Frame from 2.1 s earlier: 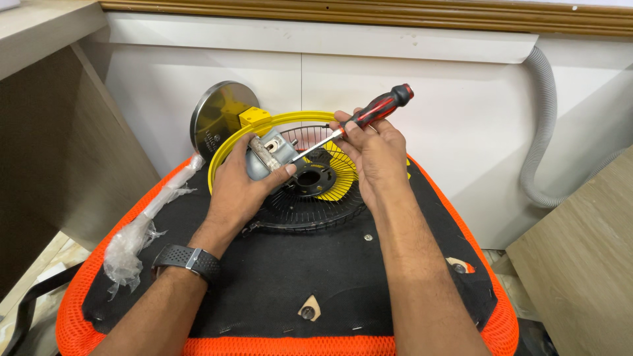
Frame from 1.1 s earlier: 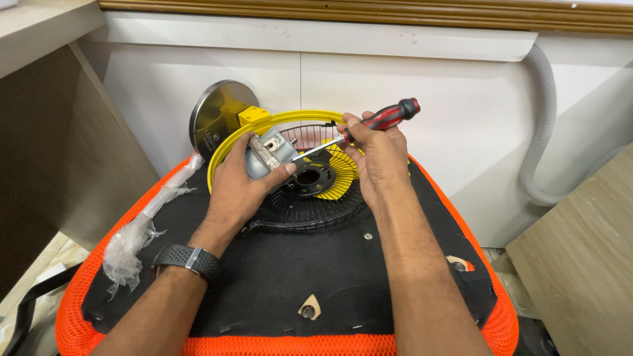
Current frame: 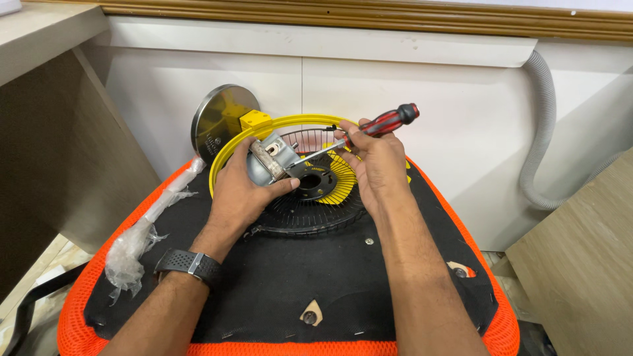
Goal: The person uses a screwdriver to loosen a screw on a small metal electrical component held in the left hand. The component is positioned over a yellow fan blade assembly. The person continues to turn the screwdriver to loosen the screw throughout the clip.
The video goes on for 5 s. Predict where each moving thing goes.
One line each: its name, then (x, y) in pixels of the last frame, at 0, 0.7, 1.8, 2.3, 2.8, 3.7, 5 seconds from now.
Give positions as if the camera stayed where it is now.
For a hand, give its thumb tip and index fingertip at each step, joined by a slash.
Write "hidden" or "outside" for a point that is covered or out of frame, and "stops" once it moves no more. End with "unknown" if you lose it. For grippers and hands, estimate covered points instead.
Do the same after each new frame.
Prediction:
left hand: (296, 185)/(252, 139) (294, 183)/(254, 141) (294, 183)/(253, 141) (294, 183)/(252, 140) (294, 183)/(251, 139) (282, 183)/(247, 134) (289, 196)/(256, 136)
right hand: (356, 127)/(359, 119) (349, 127)/(353, 124) (353, 129)/(359, 120) (355, 122)/(350, 121) (354, 130)/(354, 116) (357, 130)/(357, 134) (355, 127)/(360, 131)

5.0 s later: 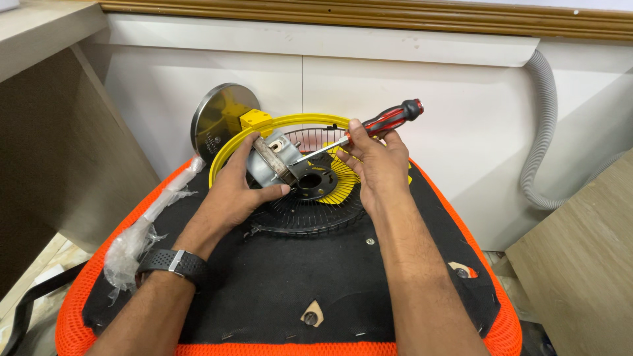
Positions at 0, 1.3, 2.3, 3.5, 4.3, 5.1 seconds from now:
red and black screwdriver: (364, 130) (358, 131) (356, 128) (355, 125) (357, 127) (353, 122)
left hand: (288, 194)/(256, 134) (274, 182)/(256, 133) (292, 182)/(254, 137) (301, 188)/(265, 135) (300, 184)/(264, 134) (299, 183)/(264, 135)
right hand: (355, 125)/(360, 130) (363, 129)/(354, 122) (352, 122)/(353, 112) (348, 122)/(351, 121) stops

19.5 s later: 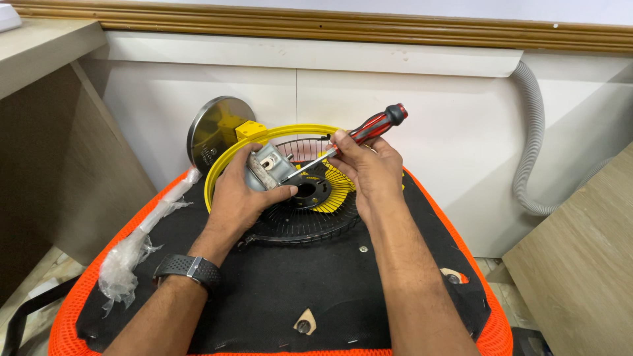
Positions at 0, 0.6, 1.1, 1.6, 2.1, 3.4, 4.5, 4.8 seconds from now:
right hand: (342, 137)/(346, 138) (345, 135)/(345, 125) (343, 139)/(345, 132) (343, 140)/(348, 138) (345, 139)/(348, 134) (351, 138)/(353, 133) (347, 139)/(347, 137) (350, 146)/(346, 136)

